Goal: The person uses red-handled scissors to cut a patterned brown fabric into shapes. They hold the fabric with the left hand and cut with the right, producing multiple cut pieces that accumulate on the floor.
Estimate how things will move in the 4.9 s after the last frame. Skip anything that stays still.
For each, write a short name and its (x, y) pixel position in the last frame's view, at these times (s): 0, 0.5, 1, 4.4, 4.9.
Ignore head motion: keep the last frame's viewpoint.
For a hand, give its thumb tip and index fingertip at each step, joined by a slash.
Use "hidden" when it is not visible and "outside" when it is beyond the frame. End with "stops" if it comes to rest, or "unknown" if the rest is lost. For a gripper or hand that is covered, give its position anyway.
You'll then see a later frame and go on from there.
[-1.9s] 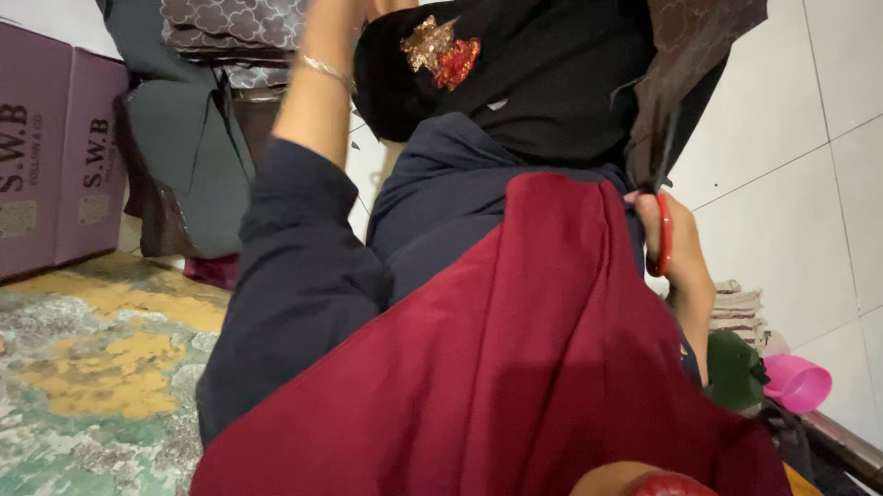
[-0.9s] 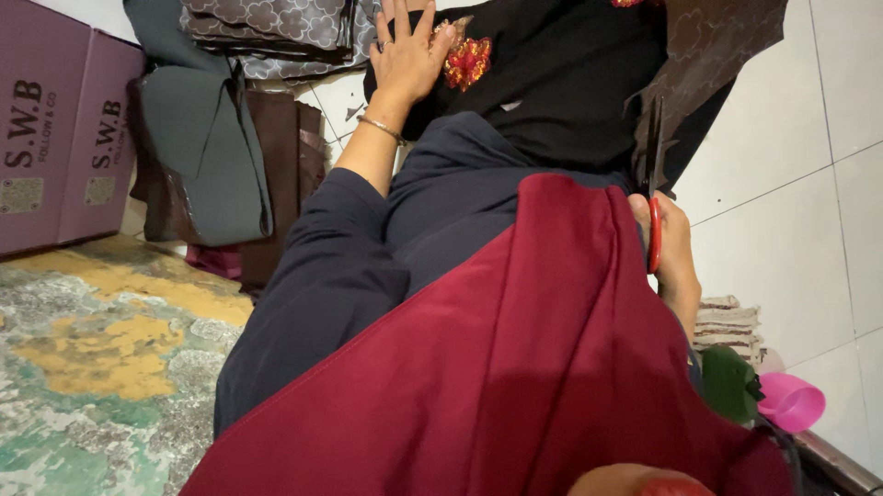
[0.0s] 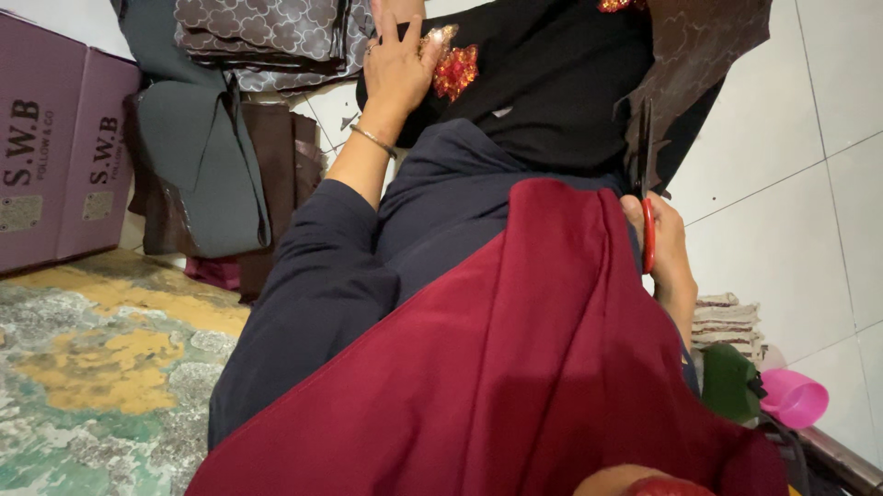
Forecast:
red-handled scissors: (647, 193) (648, 194) (647, 191) (855, 180) (759, 141)
brown flower-patterned fabric sheet: (697, 52) (697, 52) (697, 52) (666, 132) (632, 102)
left hand: (440, 38)/(417, 10) (435, 50)/(406, 30) (428, 57)/(396, 51) unknown
right hand: (626, 197)/(631, 223) (626, 196)/(630, 222) (627, 194)/(630, 222) (877, 139)/(882, 126) (785, 106)/(772, 120)

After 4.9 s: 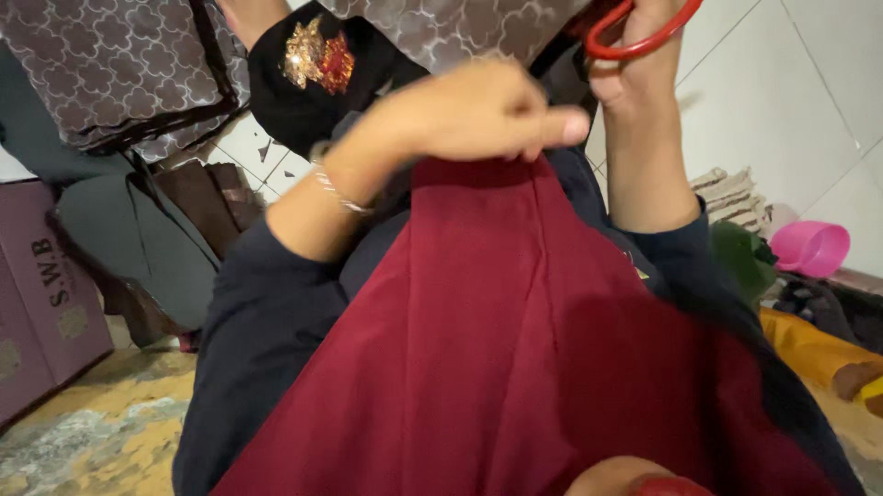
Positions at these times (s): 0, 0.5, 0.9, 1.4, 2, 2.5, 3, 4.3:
red-handled scissors: (628, 19) (594, 29) (617, 87) (578, 74) (569, 66) (560, 60) (557, 56) (574, 43)
brown flower-patterned fabric sheet: (476, 28) (446, 6) (421, 15) (433, 32) (427, 41) (425, 46) (427, 43) (425, 25)
left hand: (580, 115)/(533, 125) outside/(558, 17) outside (521, 2)/(541, 11) (513, 6)/(524, 28) (513, 7)/(529, 44) (508, 2)/(529, 52) outside
right hand: outside outside (597, 104)/(590, 94) (564, 80)/(549, 86) (578, 67)/(541, 83) (568, 55)/(529, 73) (568, 59)/(532, 74) (570, 52)/(557, 69)

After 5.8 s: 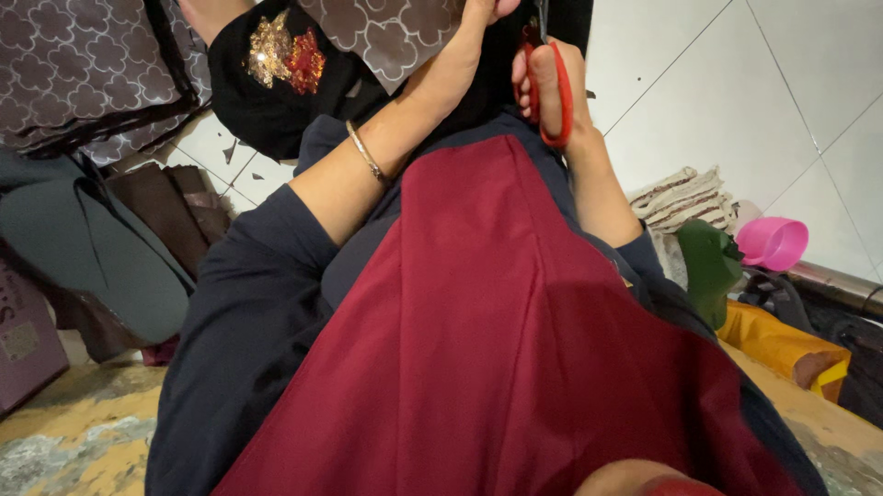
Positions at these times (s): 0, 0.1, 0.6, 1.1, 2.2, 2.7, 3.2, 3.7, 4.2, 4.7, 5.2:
red-handled scissors: (544, 52) (543, 53) (551, 49) (572, 49) (614, 50) (593, 57) (612, 58) (622, 56) (557, 94) (563, 126) (574, 137)
brown flower-patterned fabric sheet: (393, 30) (394, 31) (394, 29) (395, 29) (415, 25) (415, 25) (426, 22) (432, 23) (455, 19) (450, 24) (450, 32)
left hand: outside/(522, 1) outside/(527, 13) outside outside/(516, 1) outside/(536, 2) outside outside/(534, 1) (503, 5)/(526, 9) (511, 13)/(514, 14) (505, 36)/(502, 29) (512, 46)/(511, 36)
right hand: (547, 54)/(523, 78) (547, 55)/(522, 77) (554, 57)/(532, 75) (564, 48)/(558, 83) (617, 74)/(610, 84) (589, 71)/(581, 93) (627, 83)/(604, 95) (635, 87)/(623, 93) (539, 140)/(549, 122) (549, 163)/(542, 157) (582, 177)/(566, 164)

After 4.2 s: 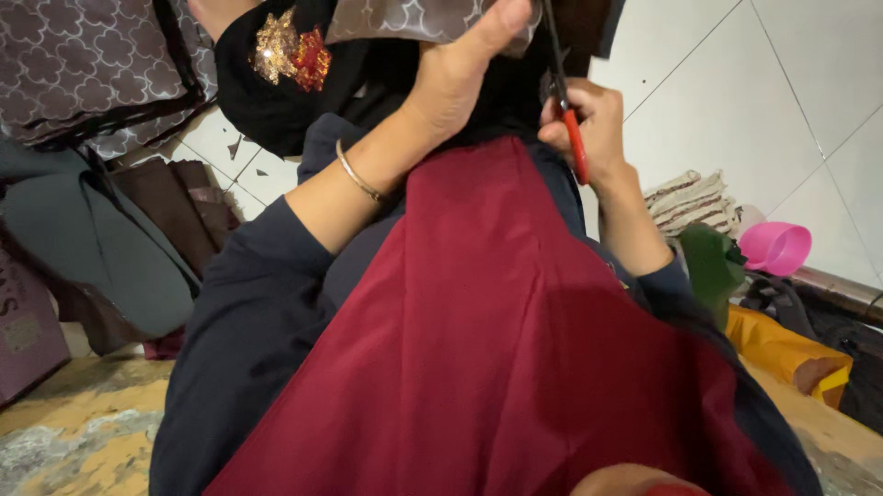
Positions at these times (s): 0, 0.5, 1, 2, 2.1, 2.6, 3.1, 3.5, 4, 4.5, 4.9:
red-handled scissors: (561, 94) (568, 123) (579, 133) (599, 133) (597, 133) (602, 135) (598, 127) (605, 125) (600, 113) (610, 113) (583, 104)
brown flower-patterned fabric sheet: (462, 17) (458, 21) (458, 28) (464, 29) (464, 29) (458, 29) (457, 21) (460, 16) (465, 9) (469, 2) outside
left hand: (517, 11)/(521, 12) (512, 33)/(509, 26) (519, 42)/(518, 33) (513, 44)/(521, 30) (517, 44)/(523, 40) (514, 45)/(515, 46) (512, 35)/(509, 37) (517, 32)/(519, 26) (520, 26)/(524, 15) (523, 23)/outside (532, 24)/(544, 11)
right hand: (543, 139)/(553, 122) (554, 159)/(546, 155) (587, 172)/(571, 161) (622, 183)/(584, 176) (620, 183)/(583, 177) (624, 176)/(595, 179) (621, 168)/(585, 170) (626, 162)/(600, 173) (628, 157)/(588, 168) (634, 148)/(583, 162) (614, 119)/(561, 120)

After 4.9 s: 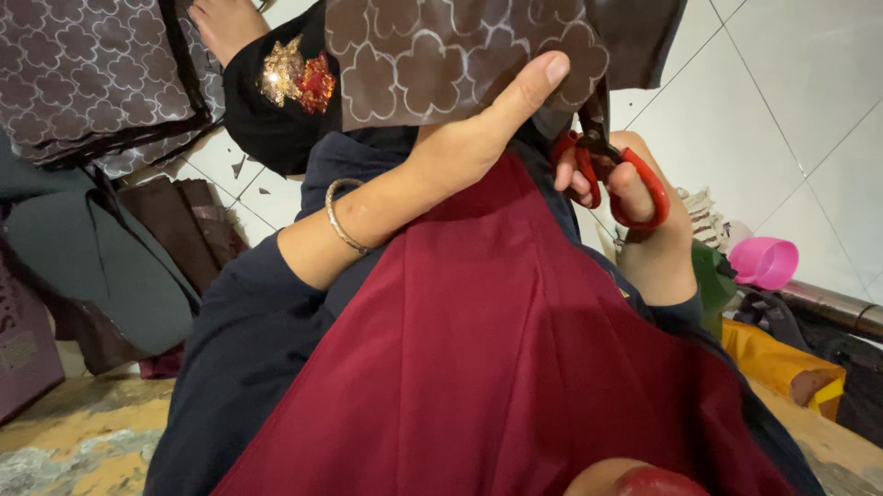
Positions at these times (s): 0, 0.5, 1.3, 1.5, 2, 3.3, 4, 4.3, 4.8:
red-handled scissors: (599, 145) (577, 138) (576, 134) (578, 134) (581, 136) (578, 151) (582, 151) (593, 146) (626, 123)
brown flower-patterned fabric sheet: (497, 48) (508, 39) (478, 53) (504, 52) (503, 56) (505, 65) (505, 66) (505, 66) (518, 63)
left hand: (552, 73)/(561, 61) (550, 59)/(547, 132) (549, 55)/(529, 150) (551, 67)/(535, 151) (556, 81)/(552, 152) (564, 95)/(556, 148) (562, 102)/(556, 154) (557, 101)/(559, 142) (557, 95)/(563, 88)
right hand: (631, 161)/(576, 157) (602, 163)/(532, 152) (616, 161)/(530, 164) (618, 157)/(534, 161) (611, 161)/(535, 151) (593, 167)/(534, 137) (595, 162)/(544, 142) (600, 157)/(551, 142) (635, 148)/(591, 139)

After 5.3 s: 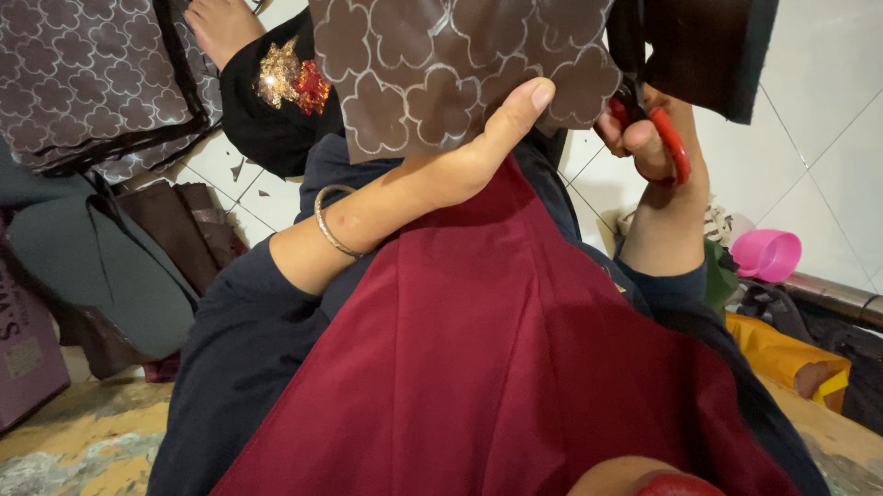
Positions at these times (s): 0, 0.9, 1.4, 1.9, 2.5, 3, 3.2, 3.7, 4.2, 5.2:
red-handled scissors: (637, 102) (658, 93) (678, 92) (635, 96) (566, 110) (566, 153) (640, 192) (605, 150) (596, 145) (610, 154)
brown flower-patterned fabric sheet: (508, 58) (514, 46) (527, 35) (540, 26) (558, 10) (439, 5) (420, 5) (464, 27) (483, 24) (530, 29)
left hand: (543, 93)/(549, 82) (533, 94)/(537, 80) (525, 94)/(530, 69) (504, 57)/(515, 14) (510, 15)/(519, 5) outside outside (507, 20)/(508, 12) (523, 22)/(519, 10) (565, 51)/(564, 37)
right hand: (645, 143)/(614, 127) (679, 140)/(640, 123) (701, 148)/(665, 119) (610, 138)/(619, 128) (531, 139)/(561, 66) (559, 189)/(557, 166) (610, 220)/(580, 199) (615, 182)/(578, 179) (596, 177)/(574, 178) (604, 180)/(578, 192)

